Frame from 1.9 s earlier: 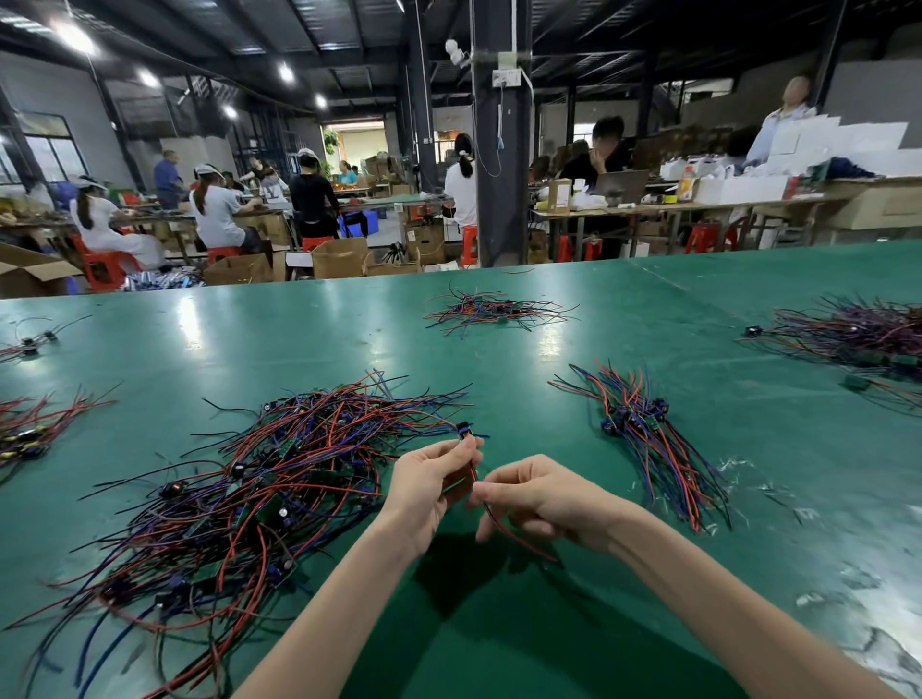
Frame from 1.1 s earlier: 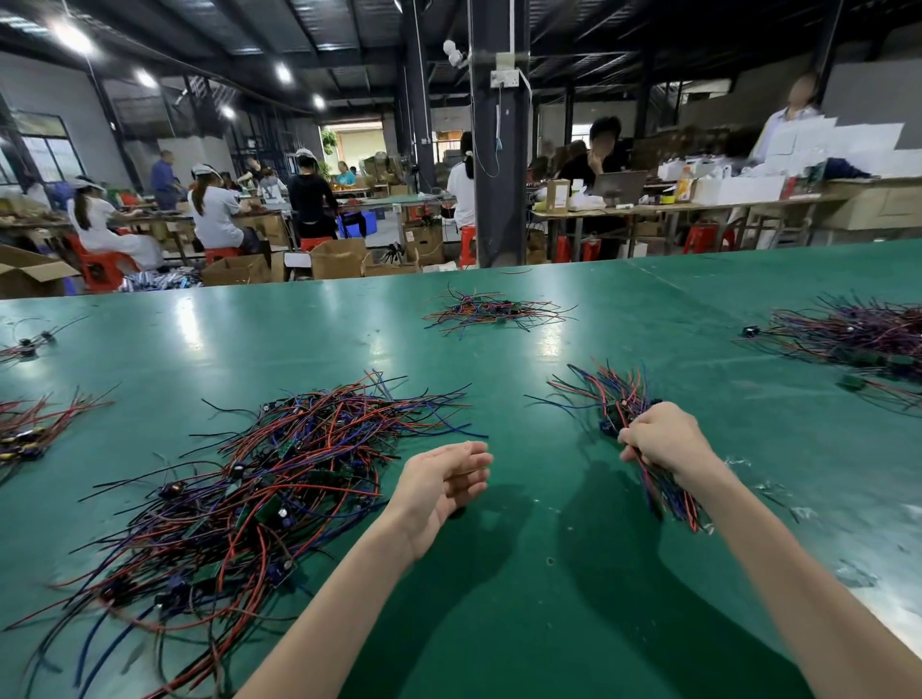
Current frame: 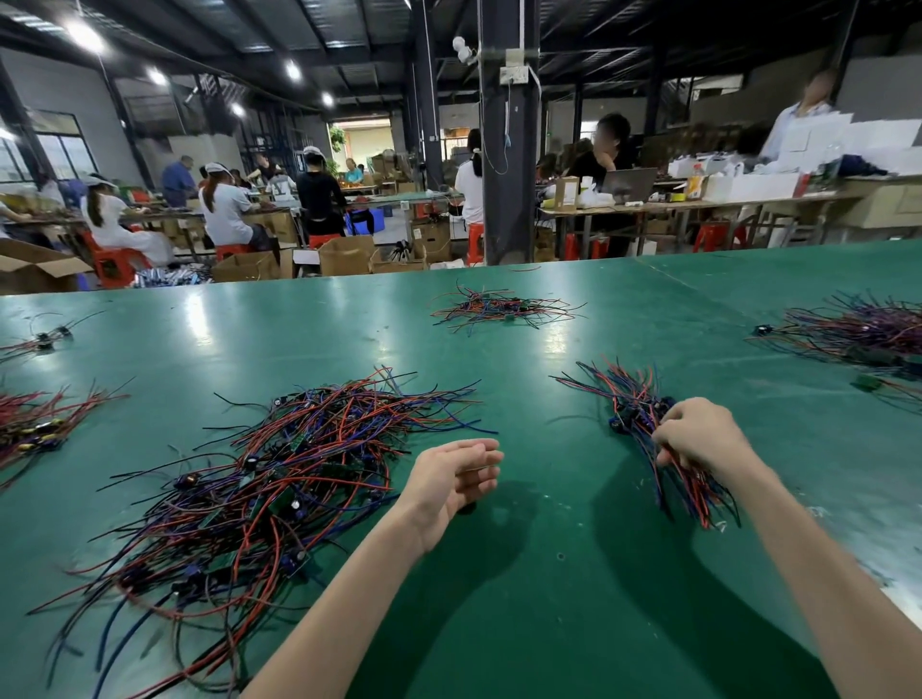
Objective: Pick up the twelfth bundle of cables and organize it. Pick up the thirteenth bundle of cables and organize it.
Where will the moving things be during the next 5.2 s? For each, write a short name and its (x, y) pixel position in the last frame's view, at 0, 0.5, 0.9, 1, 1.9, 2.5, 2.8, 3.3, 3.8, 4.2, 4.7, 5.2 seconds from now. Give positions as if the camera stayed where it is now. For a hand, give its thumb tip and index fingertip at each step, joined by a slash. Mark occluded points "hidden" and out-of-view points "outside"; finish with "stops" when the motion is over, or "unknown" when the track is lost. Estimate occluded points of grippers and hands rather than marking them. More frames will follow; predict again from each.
small module with red, blue and black wires: hidden hidden hidden hidden (465, 480) (474, 485) (482, 475) (493, 484) (495, 494) (499, 495) (503, 501) (505, 504)
left hand: (483, 452)/(498, 448) (402, 446)/(408, 423) (349, 451)/(350, 432) (337, 451)/(350, 432) (449, 463)/(462, 452) (487, 467)/(476, 435) (487, 453)/(476, 436) (490, 468)/(489, 446) (503, 474)/(505, 469) (506, 479)/(505, 468) (514, 478)/(513, 472) (521, 479)/(520, 479)
right hand: (672, 444)/(661, 451) (624, 423)/(643, 397) (581, 425)/(592, 387) (555, 439)/(558, 399) (515, 473)/(508, 463) (498, 474)/(496, 488) (504, 456)/(497, 472) (503, 457)/(499, 460) (500, 460)/(500, 464) (500, 461)/(509, 467) stops

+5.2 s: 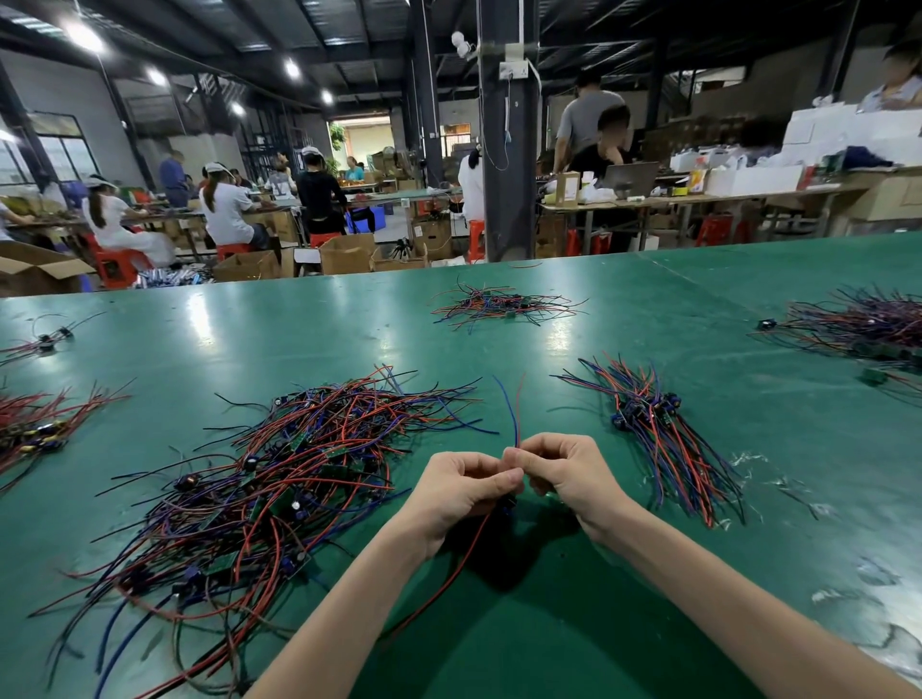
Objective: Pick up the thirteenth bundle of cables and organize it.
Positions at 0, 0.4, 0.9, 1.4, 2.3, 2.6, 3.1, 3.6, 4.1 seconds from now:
left hand: (522, 478)/(521, 478) (522, 476)/(524, 479) (527, 482)/(524, 497) (536, 487)/(536, 501) (516, 466)/(520, 477) (512, 461)/(513, 474) (525, 474)/(521, 488) (535, 481)/(531, 495) (529, 480)/(527, 494)
right hand: (500, 454)/(513, 465) (502, 450)/(503, 463) (510, 439)/(531, 451) (553, 416)/(567, 427) (546, 402)/(540, 427) (502, 451)/(507, 465) (507, 444)/(525, 455) (543, 420)/(554, 432) (548, 428)/(562, 437)

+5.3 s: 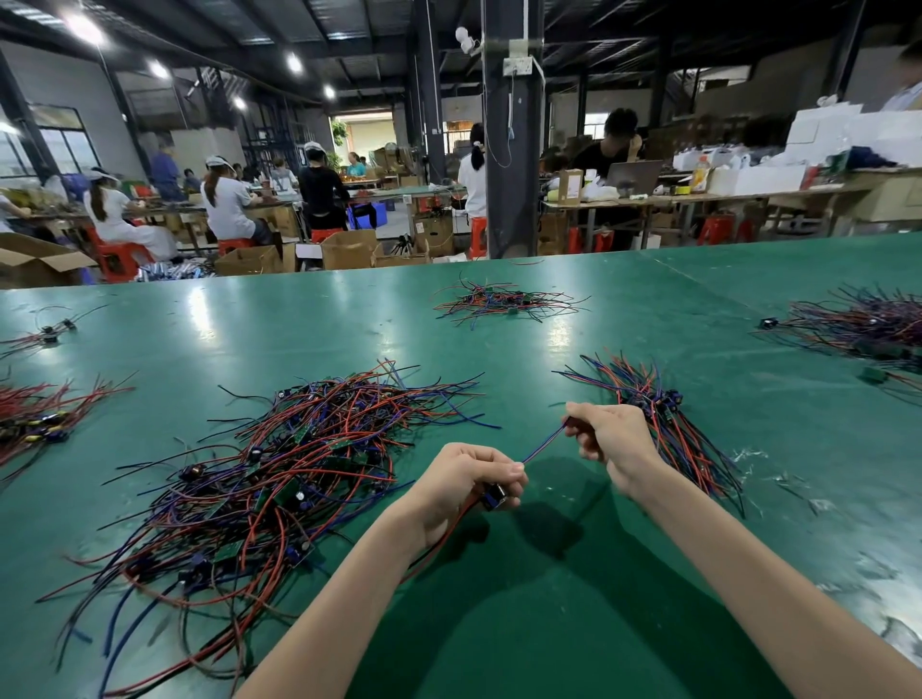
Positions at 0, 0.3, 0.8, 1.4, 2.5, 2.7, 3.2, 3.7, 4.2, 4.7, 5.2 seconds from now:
small module with red, blue and black wires: (493, 496) (493, 496) (493, 483) (468, 449) (489, 431) (490, 429) (483, 437) (451, 431) (444, 431) (436, 424) (432, 424)
left hand: (523, 473)/(522, 486) (523, 476)/(522, 487) (520, 453)/(522, 466) (474, 413)/(475, 418) (502, 441)/(511, 450) (503, 442)/(510, 448) (499, 457)/(500, 446) (464, 440)/(467, 434) (459, 443)/(459, 439) (451, 435)/(451, 432) (445, 429)/(445, 433)
right hand: (566, 408)/(562, 425) (566, 412)/(561, 428) (563, 394)/(542, 432) (468, 478)/(470, 483) (487, 473)/(482, 476) (487, 476)/(483, 475) (482, 487)/(488, 492) (459, 517)/(469, 518) (461, 525)/(459, 513) (455, 523)/(453, 507) (469, 516)/(460, 504)

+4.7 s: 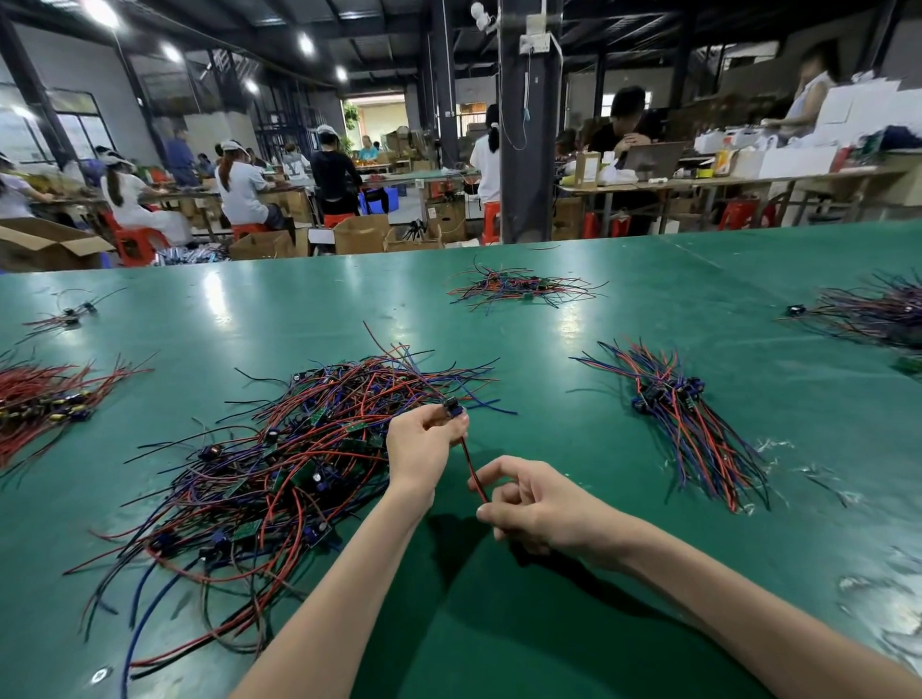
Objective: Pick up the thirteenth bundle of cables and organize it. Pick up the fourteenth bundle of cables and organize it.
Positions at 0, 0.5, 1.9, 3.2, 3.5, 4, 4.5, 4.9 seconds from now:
small module with red, blue and black wires: (452, 408) (448, 408) (474, 409) (463, 395) (471, 397) (572, 318) (654, 391) hidden
left hand: (466, 419)/(467, 417) (461, 414)/(460, 417) (490, 422)/(481, 409) (481, 405)/(475, 403) (492, 410)/(484, 405) (514, 414)/(521, 417) (506, 422)/(517, 429) (454, 399)/(456, 391)
right hand: (471, 508)/(469, 492) (485, 501)/(476, 489) (484, 473)/(495, 482) (481, 469)/(475, 520) (483, 469)/(477, 503) (573, 373)/(564, 383) (668, 405)/(664, 409) (660, 419)/(670, 408)

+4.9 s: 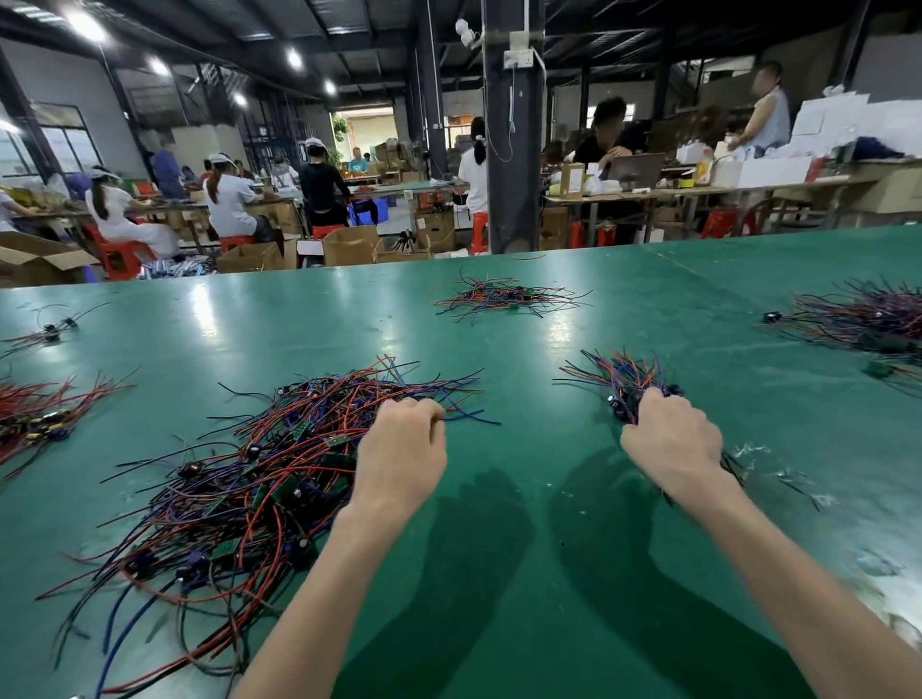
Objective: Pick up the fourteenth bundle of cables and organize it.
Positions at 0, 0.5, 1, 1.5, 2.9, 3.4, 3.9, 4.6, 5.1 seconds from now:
small module with red, blue and black wires: hidden hidden (369, 394) (491, 438) (529, 444) (531, 463) (519, 479) (517, 490) (517, 499)
left hand: (436, 412)/(438, 404) (354, 443)/(335, 415) (372, 398)/(368, 381) (488, 424)/(491, 426) (521, 466)/(538, 486) (528, 469)/(546, 495) (519, 471)/(528, 479) (519, 474)/(528, 475) (529, 465)/(531, 482)
right hand: (640, 428)/(649, 416) (529, 458)/(541, 452) (530, 455)/(538, 454) (501, 434)/(498, 436) (524, 423)/(530, 431) (515, 449)/(521, 450) (504, 456)/(505, 460) (502, 453)/(499, 458) (498, 452)/(506, 467)

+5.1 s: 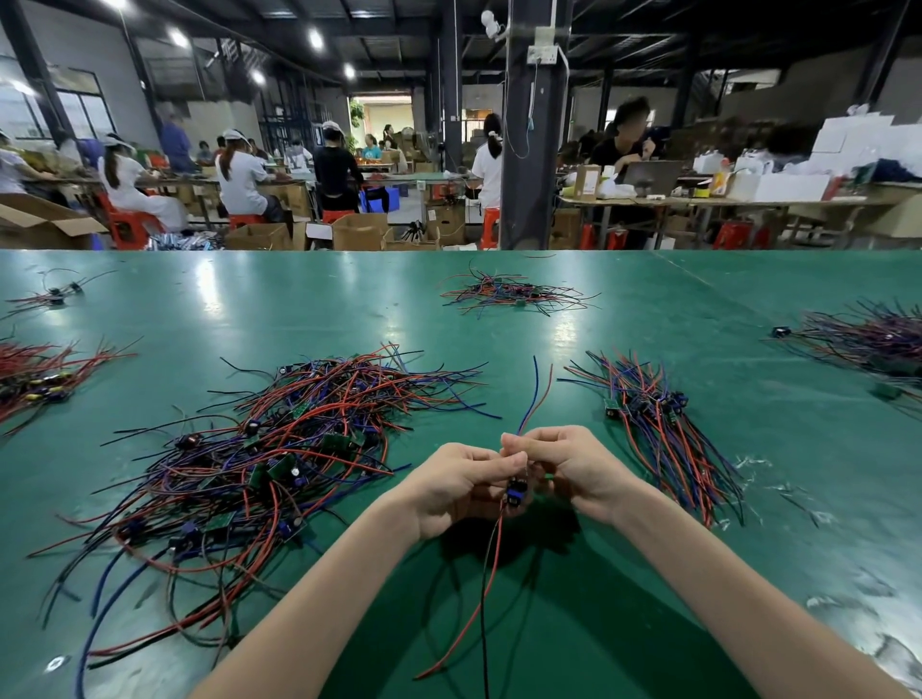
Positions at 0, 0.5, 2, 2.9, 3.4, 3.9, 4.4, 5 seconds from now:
small module with red, blue and black wires: (514, 493) (513, 506) (510, 512) (512, 486) (515, 487) (509, 518) (511, 496) (511, 488)
left hand: (529, 460)/(530, 477) (532, 482)/(519, 493) (539, 487)/(524, 493) (534, 458)/(521, 467) (538, 457)/(525, 464) (533, 501)/(532, 511) (530, 471)/(513, 483) (529, 467)/(511, 473)
right hand: (499, 445)/(505, 460) (536, 420)/(557, 432) (564, 411)/(583, 418) (553, 398)/(553, 417) (559, 392)/(563, 422) (568, 375)/(566, 400) (551, 387)/(539, 411) (519, 426)/(523, 437)

